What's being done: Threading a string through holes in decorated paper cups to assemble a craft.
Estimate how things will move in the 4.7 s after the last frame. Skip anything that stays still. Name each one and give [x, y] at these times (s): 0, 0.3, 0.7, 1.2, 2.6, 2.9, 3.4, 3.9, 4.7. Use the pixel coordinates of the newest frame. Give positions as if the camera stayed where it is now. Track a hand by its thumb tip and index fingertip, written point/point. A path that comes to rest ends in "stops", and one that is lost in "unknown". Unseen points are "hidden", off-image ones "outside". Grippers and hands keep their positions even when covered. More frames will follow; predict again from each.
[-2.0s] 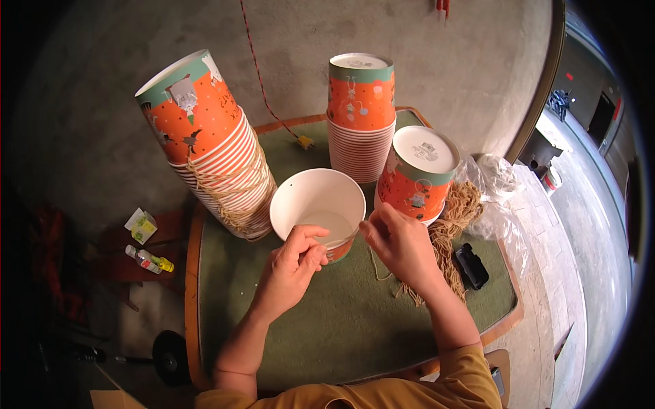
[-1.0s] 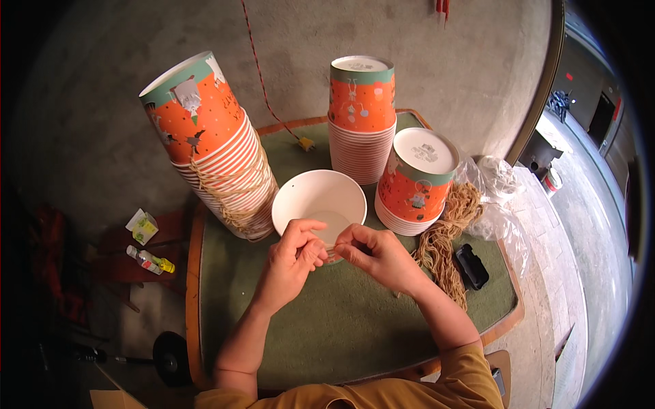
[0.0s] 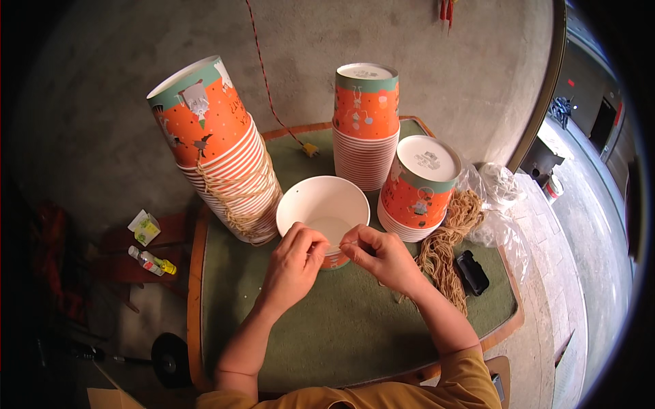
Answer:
orange Halloween paper cup: [323, 217] [319, 218] [308, 225] [311, 226] [298, 239] [297, 241] [297, 242] [298, 244] [295, 248]
left hand: [326, 245]/[319, 241] [333, 257]/[329, 247] [322, 245]/[318, 234] [324, 249]/[325, 237] [329, 249]/[332, 249] [330, 254]/[331, 252] [334, 255]/[334, 251] [336, 257]/[341, 245] [334, 259]/[336, 248]
right hand: [346, 249]/[349, 249] [356, 240]/[358, 238] [355, 240]/[359, 237] [352, 240]/[355, 235] [341, 260]/[350, 250] [343, 260]/[349, 251] [345, 260]/[350, 248] stops

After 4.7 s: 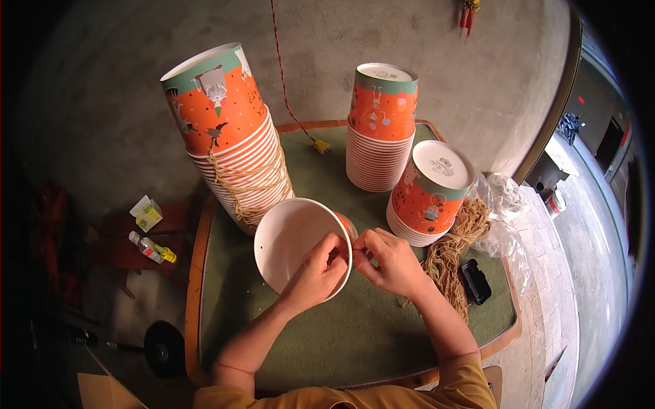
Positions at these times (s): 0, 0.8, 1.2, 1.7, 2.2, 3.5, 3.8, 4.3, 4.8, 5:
orange Halloween paper cup: [304, 245] [308, 255] [321, 266] [313, 236] [312, 232] [320, 224] [321, 233] [327, 234] stops
single piece of twine: hidden hidden [384, 298] [371, 264] [364, 262] [369, 264] [376, 267] hidden hidden hidden
left hand: [342, 259]/[345, 248] [349, 260]/[349, 252] [366, 268]/[364, 260] [336, 254]/[325, 249] [323, 251]/[319, 217] [257, 217]/[273, 209] [253, 221]/[274, 211] [270, 221]/[290, 206] [277, 223]/[286, 211] [279, 225]/[283, 216]
right hand: [357, 258]/[362, 249] [364, 254]/[364, 245] [379, 265]/[376, 263] [376, 289]/[378, 283] [367, 286]/[368, 280] [378, 249]/[374, 230] [373, 245]/[365, 241] [354, 264]/[365, 240] [353, 257]/[365, 236] [347, 255]/[363, 232]

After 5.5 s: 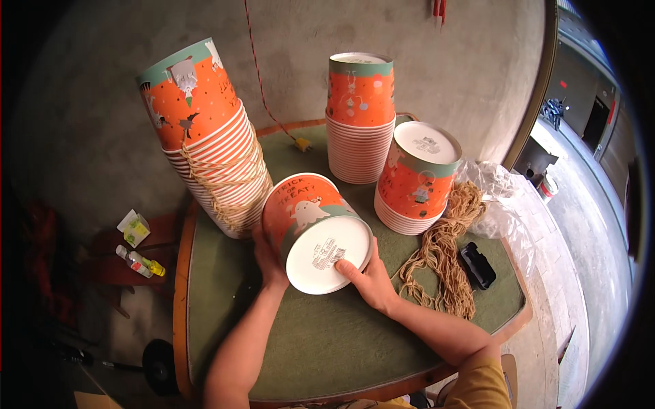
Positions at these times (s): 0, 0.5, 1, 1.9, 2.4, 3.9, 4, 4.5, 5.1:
orange Halloween paper cup: [316, 232] [317, 228] [317, 219] [312, 233] stops
right hand: [339, 261]/[355, 235] [361, 247]/[356, 236] [367, 238]/[346, 249] [356, 253]/[356, 227] stops

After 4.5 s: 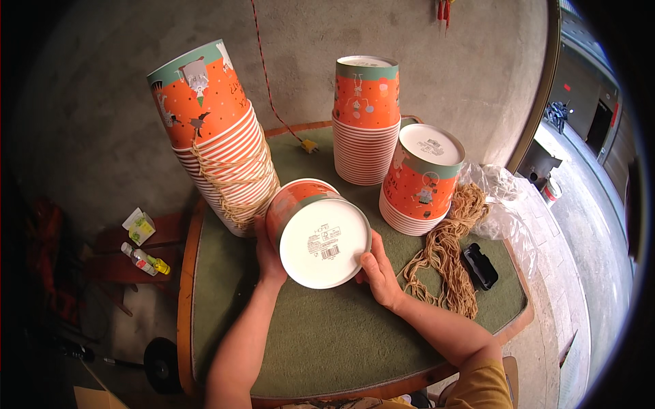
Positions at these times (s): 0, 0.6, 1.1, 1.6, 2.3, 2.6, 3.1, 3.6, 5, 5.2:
orange Halloween paper cup: [318, 232] [318, 232] [319, 232] [320, 232] [322, 232] [315, 233] [306, 241] [282, 248] [292, 235] [299, 243]
single piece of twine: hidden hidden hidden hidden hidden hidden [378, 256] [378, 256] [357, 276] [366, 283]

